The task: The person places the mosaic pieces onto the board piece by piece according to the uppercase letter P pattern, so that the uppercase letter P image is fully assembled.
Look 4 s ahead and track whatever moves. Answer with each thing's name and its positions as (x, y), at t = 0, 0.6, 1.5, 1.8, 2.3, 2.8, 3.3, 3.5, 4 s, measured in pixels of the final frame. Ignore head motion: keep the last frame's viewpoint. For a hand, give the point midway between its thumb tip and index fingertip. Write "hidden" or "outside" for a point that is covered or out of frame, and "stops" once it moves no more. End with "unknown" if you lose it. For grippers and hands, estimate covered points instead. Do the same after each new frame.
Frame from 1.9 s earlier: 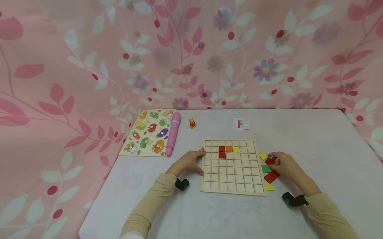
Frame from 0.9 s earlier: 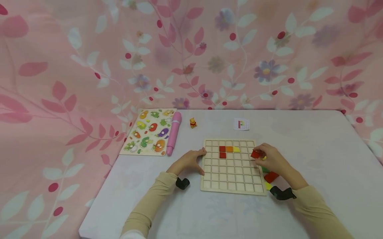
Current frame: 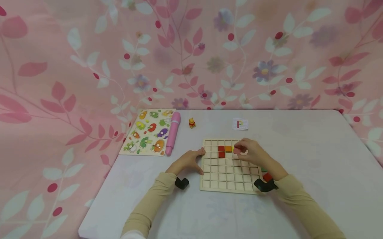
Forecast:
red square tile: (237, 151) (227, 157) (222, 162) stops
right hand: (235, 152) (225, 159) (220, 164) (219, 164) (220, 164) (219, 161) (219, 160) (221, 159) (236, 156)

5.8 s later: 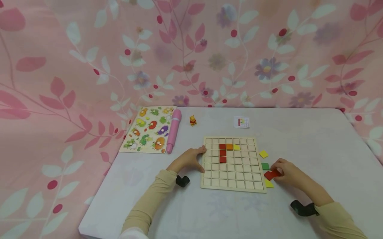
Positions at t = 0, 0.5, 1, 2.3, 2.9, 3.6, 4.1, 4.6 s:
red square tile: (275, 173) (277, 171) (273, 163) (231, 157) (225, 164) (223, 167) stops
right hand: (272, 177) (277, 174) (273, 165) (229, 159) (223, 165) (221, 170) (222, 170) (227, 164)

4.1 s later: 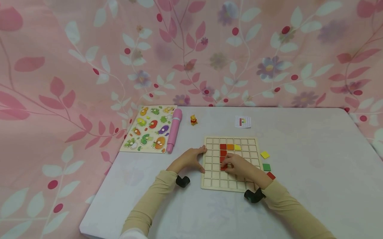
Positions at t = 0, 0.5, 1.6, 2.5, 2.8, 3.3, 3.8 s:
red square tile: (271, 175) (271, 175) (271, 175) (271, 176) (271, 172) (252, 163) (232, 162)
right hand: (222, 170) (228, 164) (266, 174) (269, 178) (268, 174) (249, 165) (229, 166)

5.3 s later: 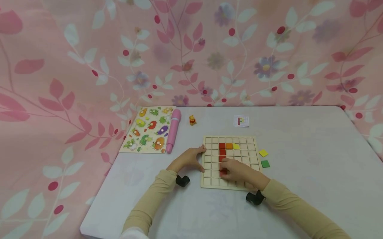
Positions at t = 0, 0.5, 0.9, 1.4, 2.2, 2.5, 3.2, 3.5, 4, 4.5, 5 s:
green square tile: (265, 163) (265, 163) (265, 163) (265, 163) (265, 163) (265, 163) (265, 162) (262, 157) (245, 153) (234, 156) (231, 157)
right hand: (220, 175) (218, 177) (218, 179) (223, 173) (261, 159) (264, 163) (263, 164) (260, 159) (243, 155) (232, 157) (228, 159)

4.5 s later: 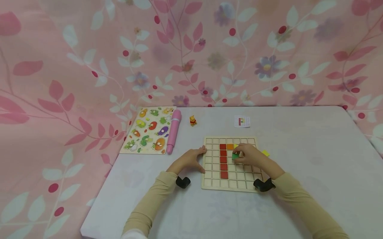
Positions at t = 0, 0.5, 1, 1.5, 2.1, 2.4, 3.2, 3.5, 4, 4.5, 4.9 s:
yellow quarter-circle tile: (270, 184) (270, 184) (270, 184) (270, 184) (270, 184) (270, 184) (271, 183) (271, 179) (269, 171) (254, 162) (239, 159)
right hand: (233, 158) (229, 160) (229, 161) (229, 161) (250, 151) (264, 161) (266, 185) (268, 182) (265, 172) (250, 165) (237, 161)

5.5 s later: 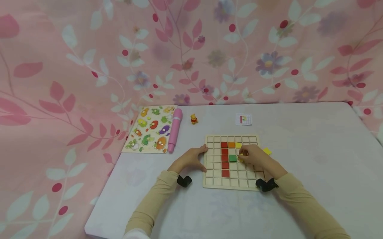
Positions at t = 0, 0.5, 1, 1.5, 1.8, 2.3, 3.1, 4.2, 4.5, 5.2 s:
yellow square tile: (267, 151) (267, 151) (267, 151) (267, 151) (267, 151) (267, 151) (267, 153) (249, 145) (244, 147) hidden
right hand: (239, 157) (241, 161) (240, 160) (238, 159) (238, 157) (256, 141) (267, 154) (248, 147) (243, 148) unknown

